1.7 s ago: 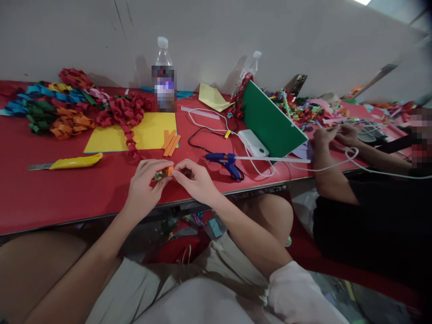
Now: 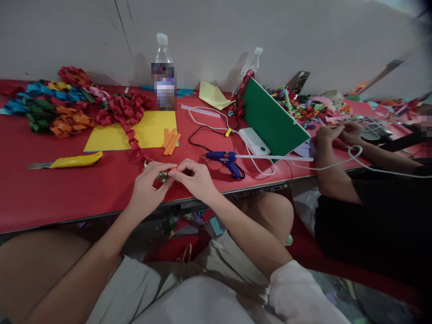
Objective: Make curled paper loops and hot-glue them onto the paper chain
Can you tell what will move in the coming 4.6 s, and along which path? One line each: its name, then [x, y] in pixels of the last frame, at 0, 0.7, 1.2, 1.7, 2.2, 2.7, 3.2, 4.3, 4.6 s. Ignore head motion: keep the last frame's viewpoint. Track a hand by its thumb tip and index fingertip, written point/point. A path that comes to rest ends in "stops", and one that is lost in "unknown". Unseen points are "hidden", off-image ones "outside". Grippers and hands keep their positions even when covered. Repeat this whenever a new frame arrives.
left hand: [175, 176]/[175, 168] [174, 175]/[175, 167] [174, 176]/[176, 166] [175, 178]/[177, 165] [173, 177]/[176, 164] [174, 177]/[178, 165] [172, 175]/[175, 165] [168, 176]/[162, 167] [174, 175]/[173, 167]

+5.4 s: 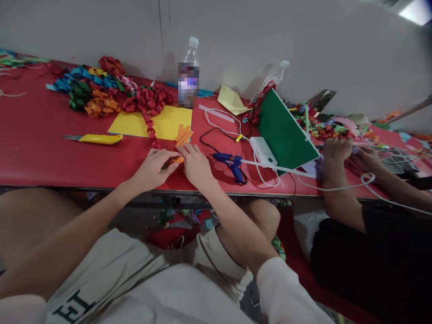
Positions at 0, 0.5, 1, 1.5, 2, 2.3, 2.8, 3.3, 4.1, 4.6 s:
short green and orange paper chain: [170, 163] [163, 157] [164, 159] [166, 157] [157, 155] [167, 152] [174, 154] [163, 157] [163, 157] [170, 158]
orange paper strip: hidden [189, 144] [192, 147] [193, 149] [184, 141] [200, 132] [192, 137] [151, 120] [171, 154] [194, 148]
orange paper strip: hidden [184, 142] [187, 142] [188, 141] [195, 137] [202, 133] [197, 139] [208, 115] [190, 127] [190, 127]
left hand: [177, 163]/[179, 157] [163, 147]/[166, 146] [169, 154]/[169, 148] [168, 158]/[170, 151] [166, 157]/[168, 151] [174, 151]/[174, 143] [184, 160]/[185, 145] [153, 130]/[154, 143] [167, 143]/[168, 154] [175, 159]/[175, 154]
right hand: [188, 158]/[179, 149] [186, 158]/[181, 153] [188, 162]/[184, 158] [186, 164]/[183, 163] [196, 154]/[186, 145] [217, 143]/[212, 140] [206, 140]/[207, 142] [221, 131]/[218, 128] [178, 162]/[176, 167] [194, 151]/[194, 156]

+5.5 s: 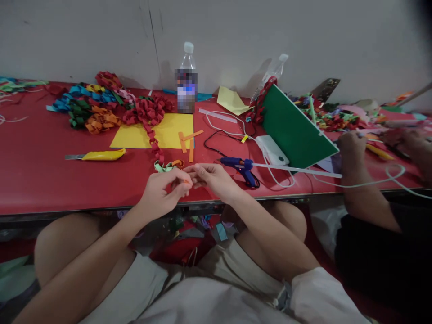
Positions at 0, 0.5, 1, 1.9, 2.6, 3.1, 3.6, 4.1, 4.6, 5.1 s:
short green and orange paper chain: [167, 167] [167, 167] [167, 167] [167, 167] [170, 167] [175, 164] [172, 166] [173, 168] [181, 177] [177, 171]
orange paper strip: [186, 181] [196, 176] [193, 169] [189, 187] [211, 143] [205, 149] [191, 161] [188, 168] [193, 173] [195, 162]
left hand: [191, 183]/[191, 187] [191, 195]/[197, 200] [183, 182]/[190, 182] [189, 183]/[182, 200] [175, 161]/[174, 152] [182, 165]/[182, 157] [181, 165]/[180, 156] [181, 168]/[187, 161] [184, 175]/[193, 171] [185, 169]/[187, 163]
right hand: [193, 166]/[184, 173] [202, 159]/[202, 164] [207, 160]/[200, 171] [193, 181]/[192, 184] [206, 161]/[214, 170] [209, 157]/[203, 158] [204, 166]/[201, 176] [200, 170]/[199, 178] [202, 172]/[199, 180] [196, 168]/[196, 152]

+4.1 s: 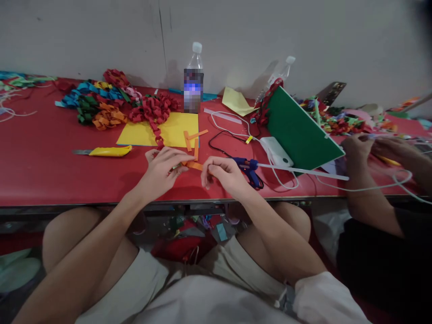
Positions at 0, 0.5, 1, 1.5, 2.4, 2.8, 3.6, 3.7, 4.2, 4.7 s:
short green and orange paper chain: [179, 166] [186, 176] [183, 169] [180, 166] [187, 170] [190, 173] [188, 173] [187, 172] [193, 168] [188, 165]
orange paper strip: [194, 166] [200, 171] [202, 160] [191, 159] [188, 160] [193, 161] [192, 161] [190, 161] [200, 154] [193, 154]
left hand: [187, 166]/[193, 160] [190, 174]/[198, 170] [191, 167]/[193, 162] [187, 160]/[187, 152] [185, 160]/[186, 148] [191, 165]/[196, 151] [190, 163]/[189, 156] [188, 161]/[187, 153] [193, 174]/[193, 167] [194, 168]/[191, 162]
right hand: [206, 168]/[206, 177] [208, 171]/[205, 178] [203, 166]/[203, 151] [199, 166]/[197, 162] [202, 162]/[193, 154] [201, 163]/[198, 161] [199, 166]/[198, 166] [199, 166]/[197, 164] [213, 154]/[215, 148] [212, 157]/[214, 150]

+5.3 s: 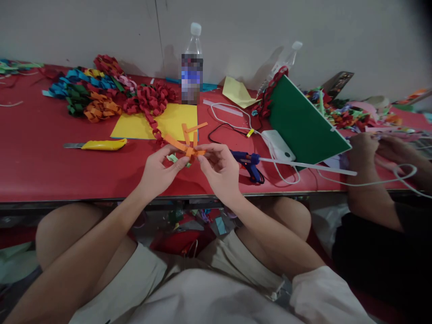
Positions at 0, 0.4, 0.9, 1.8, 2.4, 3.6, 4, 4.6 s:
blue hot glue gun: [249, 162] [249, 162] [249, 162] [249, 162] [249, 162] [249, 169] [232, 168] [234, 169]
orange paper strip: [184, 147] [187, 149] [190, 152] [184, 151] [178, 146] [184, 153] [186, 156] [186, 157]
left hand: [189, 158]/[186, 151] [184, 152]/[184, 142] [187, 156]/[191, 145] [184, 154]/[181, 142] [176, 146]/[173, 136] [183, 156]/[182, 140] [186, 161]/[189, 145] [185, 161]/[188, 145]
right hand: [200, 157]/[203, 151] [201, 155]/[205, 150] [202, 158]/[197, 146] [207, 171]/[196, 167] [277, 174]/[284, 172] [230, 186]/[236, 181] [217, 187]/[227, 179] [219, 185]/[230, 181]

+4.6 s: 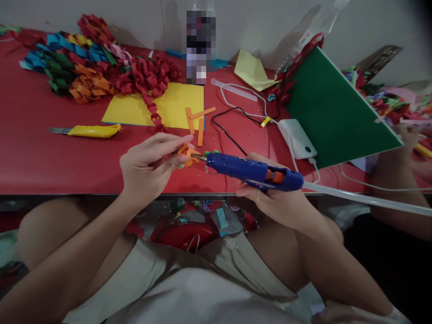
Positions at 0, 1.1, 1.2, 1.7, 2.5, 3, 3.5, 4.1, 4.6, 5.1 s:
short green and orange paper chain: [188, 158] [186, 159] [186, 159] [180, 157] [167, 151] [168, 150] [171, 155] [172, 156] [173, 157] [176, 161]
blue hot glue gun: [255, 171] [254, 168] [253, 169] [277, 147] [264, 148] stops
orange paper strip: [189, 151] [188, 151] [188, 150] [184, 144] [171, 133] [166, 130] [172, 133] [177, 135] [180, 136] [179, 140]
left hand: [188, 157]/[192, 136] [188, 157]/[191, 135] [188, 157]/[191, 135] [182, 147]/[183, 127] [166, 139]/[165, 114] [163, 135]/[161, 114] [167, 136]/[178, 117] [161, 143]/[182, 125] [170, 147]/[185, 128] [173, 151]/[183, 139]
right hand: [230, 188]/[243, 182] [234, 186]/[243, 182] [234, 187]/[242, 181] [256, 158]/[260, 153] [265, 188]/[273, 183] [181, 144]/[179, 137] [186, 140]/[178, 142] [187, 141]/[183, 143] [187, 139]/[185, 143] [184, 144]/[181, 147]

